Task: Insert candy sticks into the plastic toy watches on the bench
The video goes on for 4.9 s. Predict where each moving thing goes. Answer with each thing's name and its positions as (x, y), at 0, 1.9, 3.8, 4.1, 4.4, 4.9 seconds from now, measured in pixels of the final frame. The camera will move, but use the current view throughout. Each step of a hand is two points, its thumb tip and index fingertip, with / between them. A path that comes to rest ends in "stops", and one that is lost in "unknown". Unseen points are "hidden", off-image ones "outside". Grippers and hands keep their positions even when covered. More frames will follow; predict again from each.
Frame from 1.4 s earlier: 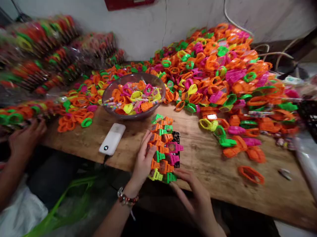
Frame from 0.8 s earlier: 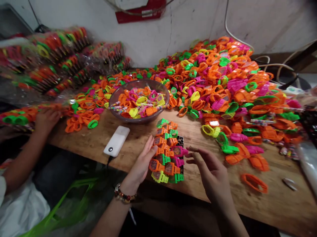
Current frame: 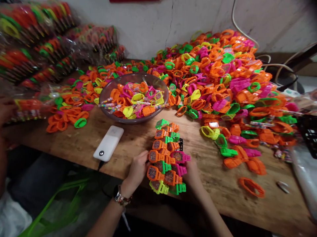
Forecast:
left hand: (151, 160)/(156, 161) (156, 161)/(157, 164) (150, 160)/(151, 167) (149, 160)/(153, 159) (148, 154)/(152, 147) (196, 169)/(203, 149)

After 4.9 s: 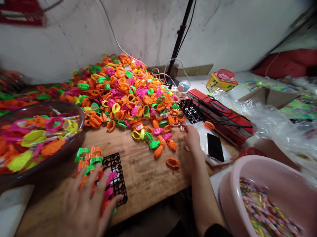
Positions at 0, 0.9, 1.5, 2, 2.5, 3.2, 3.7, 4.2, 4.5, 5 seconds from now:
black rack filled with toy watches: (102, 179) (102, 179) (102, 179) (102, 179) (102, 179) (97, 185) (98, 184) (97, 183) (98, 183) (93, 184)
orange toy watch: hidden (157, 161) (94, 212) (86, 226) (137, 174) (116, 176) (125, 165) (114, 181) (113, 183) (108, 180)
wrapped candy stick: (182, 128) (181, 125) (106, 200) hidden hidden hidden hidden hidden hidden hidden
left hand: (111, 199)/(109, 176) (149, 164)/(154, 154) (76, 229)/(93, 200) outside/(95, 223) (117, 214)/(112, 190) (113, 196)/(113, 184) (103, 197)/(107, 189) (108, 192)/(109, 188) (110, 194)/(112, 191) (101, 196)/(107, 180)
right hand: (186, 130)/(182, 127) (180, 127)/(179, 124) (111, 209)/(91, 197) (98, 226)/(103, 235) (133, 177)/(128, 173) (111, 175)/(107, 179) (107, 174)/(106, 174) (106, 176)/(103, 182) (109, 179)/(105, 184) (108, 175)/(102, 175)

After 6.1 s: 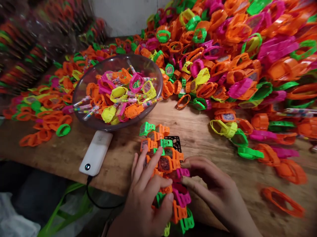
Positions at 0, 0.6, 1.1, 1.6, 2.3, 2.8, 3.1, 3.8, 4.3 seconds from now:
black rack filled with toy watches: (166, 174) (163, 175) (165, 172) (165, 180) (168, 186) (179, 204) (173, 185) (176, 190) (176, 190)
yellow toy watch: (219, 127) (219, 127) (219, 127) (219, 127) (219, 127) (219, 127) (219, 127) (219, 127) (224, 115)
wrapped candy stick: hidden hidden hidden hidden hidden hidden hidden (309, 136) outside
left hand: (163, 193)/(169, 189) (167, 189)/(164, 166) (174, 198)/(167, 161) (149, 192)/(141, 155) outside/(151, 183) (160, 129)/(161, 122) (167, 126)/(162, 124) (226, 118)/(234, 121) (225, 122)/(231, 113)
right hand: (182, 178)/(181, 168) (188, 197)/(177, 178) (172, 221)/(186, 173) (191, 203)/(186, 155) (204, 194)/(191, 159) (229, 198)/(224, 148) (173, 201)/(178, 150) (304, 136)/(295, 134) outside

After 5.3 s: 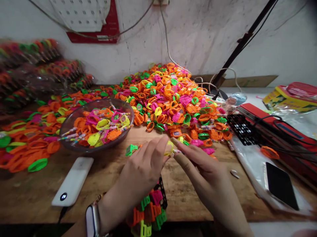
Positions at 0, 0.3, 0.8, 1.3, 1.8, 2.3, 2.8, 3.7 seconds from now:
black rack filled with toy watches: (149, 194) (149, 194) (149, 194) (148, 177) (145, 178) (144, 178) (143, 183) (144, 197)
yellow toy watch: (169, 148) (166, 149) (161, 138) (160, 158) (159, 162) (155, 165) (151, 159) (148, 156)
wrapped candy stick: (175, 151) (171, 145) (167, 138) hidden hidden hidden hidden hidden
left hand: (168, 156)/(169, 139) (157, 156)/(166, 143) (158, 144)/(164, 124) (143, 168)/(146, 152) (142, 168)/(147, 157) (146, 149)/(149, 146) (140, 155)/(141, 145) (151, 159)/(147, 151)
right hand: (175, 157)/(168, 147) (166, 153)/(161, 157) (166, 139)/(164, 138) (148, 159)/(148, 157) (152, 162)/(147, 162) (152, 164)/(148, 168) (150, 164)/(147, 167) (146, 166)/(141, 166)

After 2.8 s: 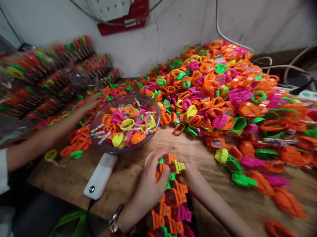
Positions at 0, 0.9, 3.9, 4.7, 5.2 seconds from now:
black rack filled with toy watches: (169, 204) (169, 218) outside stops
yellow toy watch: (178, 167) (176, 168) hidden (164, 166) (164, 166)
orange toy watch: hidden hidden outside (146, 236) outside
wrapped candy stick: hidden hidden outside (171, 228) hidden
left hand: (167, 165)/(168, 152) (180, 173)/(175, 160) outside/(165, 207) outside/(151, 215) outside/(160, 227)
right hand: (176, 173)/(173, 176) (172, 175)/(166, 173) outside/(285, 227) outside/(174, 228) outside/(169, 234)

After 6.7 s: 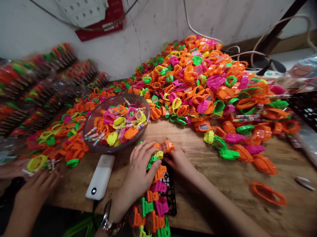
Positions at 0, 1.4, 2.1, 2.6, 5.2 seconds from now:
black rack filled with toy watches: (155, 190) (154, 193) (156, 202) (157, 194) (157, 194)
left hand: (157, 160)/(160, 151) (159, 161)/(161, 153) (166, 155)/(169, 143) (183, 119)/(186, 122) (174, 209)/(167, 168)
right hand: (163, 156)/(159, 153) (165, 155)/(161, 156) (167, 160)/(160, 149) (297, 146)/(287, 136) (237, 200)/(219, 168)

